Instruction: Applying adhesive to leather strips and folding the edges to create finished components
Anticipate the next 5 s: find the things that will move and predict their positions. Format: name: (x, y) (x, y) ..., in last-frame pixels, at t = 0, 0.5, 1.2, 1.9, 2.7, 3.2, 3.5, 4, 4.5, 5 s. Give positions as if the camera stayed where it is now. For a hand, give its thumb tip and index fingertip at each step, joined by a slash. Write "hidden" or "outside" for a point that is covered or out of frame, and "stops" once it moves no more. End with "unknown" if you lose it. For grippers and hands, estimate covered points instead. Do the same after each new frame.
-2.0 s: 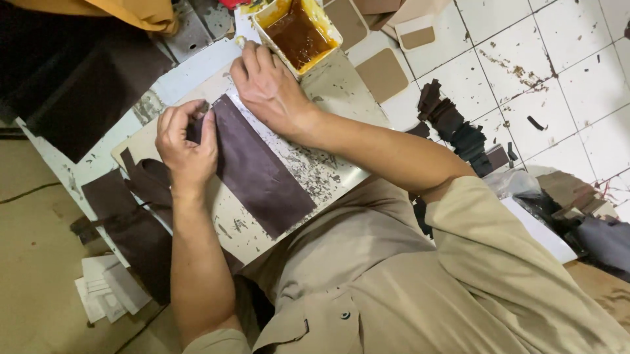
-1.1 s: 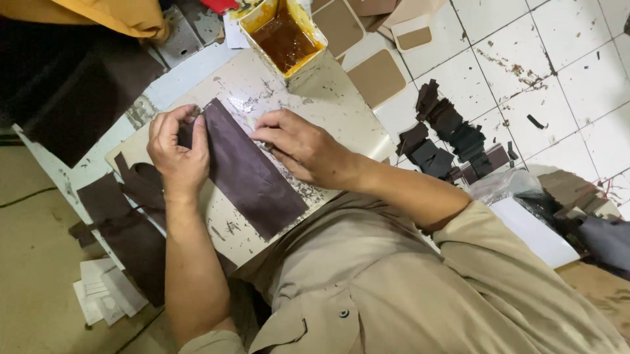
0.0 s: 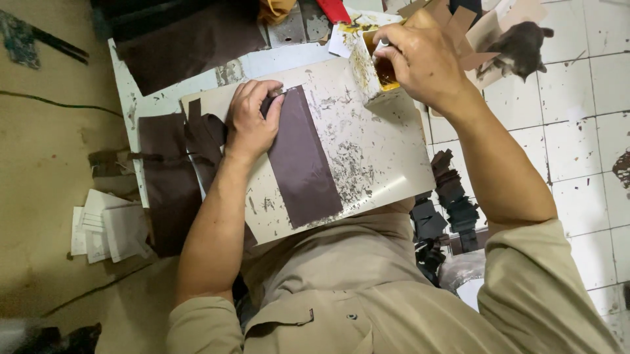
white glue applicator stick: (382, 45) (407, 63) (300, 82) (305, 84) (305, 90) (333, 116) (332, 145) (300, 79) (302, 91) (305, 86)
dark brown leather strip: (302, 159) (303, 158) (300, 160) (298, 159) (321, 133) (323, 138) (310, 155) (312, 152) (312, 152) (307, 148)
left hand: (280, 97)/(281, 88) (292, 102)/(281, 82) (296, 109)/(283, 86) (293, 106)/(286, 92) (294, 106)/(285, 94) (297, 108)/(284, 96) (295, 107)/(284, 94) (294, 109)/(286, 94) (302, 121)/(286, 92) (308, 135)/(286, 93)
right hand: (381, 51)/(376, 46) (412, 52)/(408, 53) (307, 75)/(299, 71) (308, 75)/(316, 81) (309, 82)/(304, 81) (339, 105)/(337, 102) (340, 137)/(335, 133) (308, 71)/(304, 69) (304, 79)/(304, 82) (307, 77)/(306, 77)

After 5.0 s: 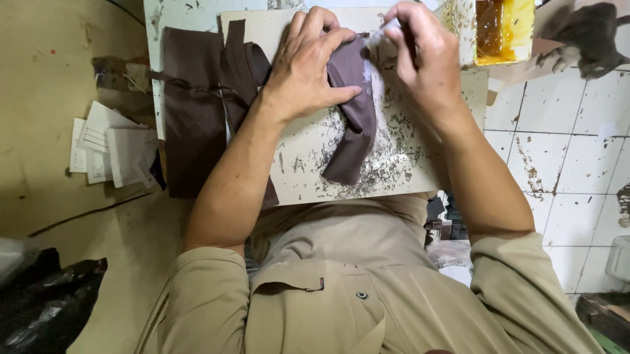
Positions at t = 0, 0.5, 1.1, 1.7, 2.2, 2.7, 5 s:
white glue applicator stick: (384, 32) (372, 56) (409, 110) (496, 13) (518, 22) (394, 68) (387, 130)
dark brown leather strip: (356, 110) (354, 112) (353, 112) (353, 98) (327, 104) (320, 94) hidden
left hand: (361, 95)/(350, 36) (360, 101)/(351, 37) (358, 105)/(348, 40) (333, 40)/outside (338, 52)/outside (330, 42)/outside unknown
right hand: (390, 21)/(387, 22) (390, 48)/(379, 42) (411, 110)/(409, 101) (507, 9)/(503, 6) (532, 7)/(521, 9) (399, 54)/(404, 49) (401, 122)/(389, 118)

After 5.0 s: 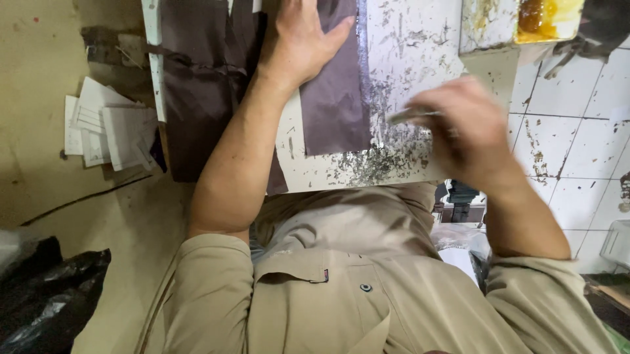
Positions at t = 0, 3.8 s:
white glue applicator stick: (413, 115) (400, 115)
right hand: (430, 106)/(417, 101) (404, 117)/(407, 104)

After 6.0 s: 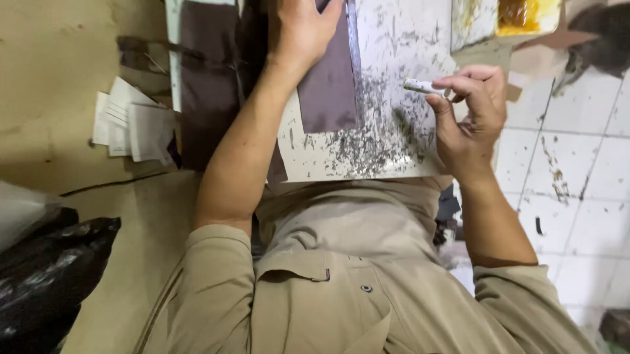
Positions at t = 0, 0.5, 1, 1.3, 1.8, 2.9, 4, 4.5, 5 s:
white glue applicator stick: (425, 88) (432, 77) (430, 73) (428, 72) (423, 72) (423, 74) (437, 80) (437, 74) (445, 71)
dark brown leather strip: hidden (330, 64) outside outside outside outside outside outside outside
right hand: (430, 94)/(438, 83) (444, 93)/(445, 90) (437, 92)/(432, 83) (438, 91)/(431, 82) (433, 92)/(426, 83) (433, 91)/(427, 84) (446, 95)/(436, 89) (443, 92)/(430, 82) (449, 87)/(439, 80)

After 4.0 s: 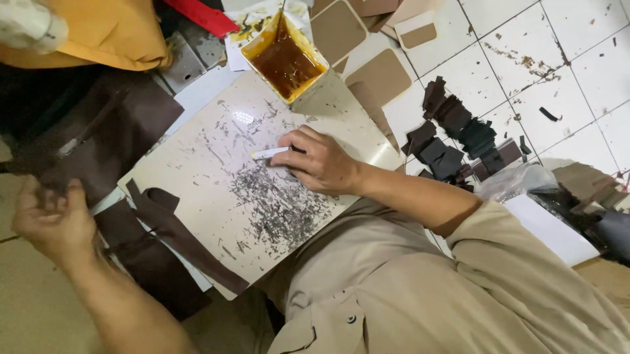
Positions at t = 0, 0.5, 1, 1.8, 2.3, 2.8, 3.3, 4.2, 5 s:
white glue applicator stick: (271, 153) (270, 148) (269, 146) (262, 144) (262, 145) (265, 146) (266, 144) (268, 138) (267, 137)
dark brown leather strip: (103, 138) (117, 139) (117, 139) (115, 126) (126, 116) (110, 110) (105, 107) (111, 95) (108, 96)
right hand: (289, 156)/(274, 161) (285, 155)/(269, 157) (283, 153)/(270, 155) (286, 151)/(271, 150) (284, 151)/(268, 152) (284, 152)/(270, 152) (284, 152)/(272, 151) (293, 146)/(275, 145) (285, 143)/(272, 143)

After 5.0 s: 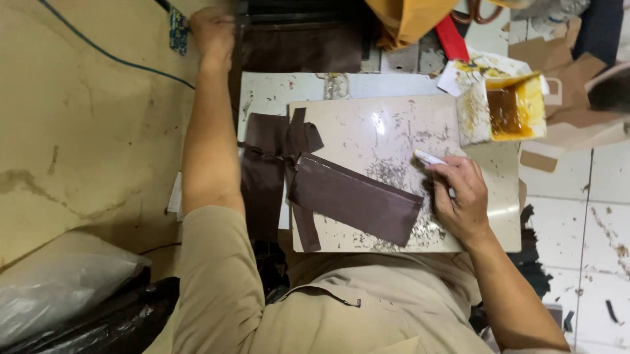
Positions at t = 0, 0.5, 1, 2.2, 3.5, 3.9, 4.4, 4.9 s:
white glue applicator stick: (430, 159) (452, 155) (455, 154) (479, 167) (440, 167) (537, 142) (525, 97) (549, 105)
dark brown leather strip: (355, 199) (355, 199) (336, 186) (357, 189) (357, 173) (365, 175) (368, 172) (374, 171)
left hand: (219, 27)/(229, 17) (411, 160)/(404, 119) (415, 229)/(428, 204) (358, 191)/(359, 183) (375, 107)/(374, 106) stops
right hand: (439, 174)/(431, 167) (451, 178)/(451, 167) (449, 173)/(449, 158) (455, 212)/(477, 181) (434, 173)/(437, 162) (540, 145)/(547, 135) (538, 96)/(527, 89) (557, 95)/(546, 93)

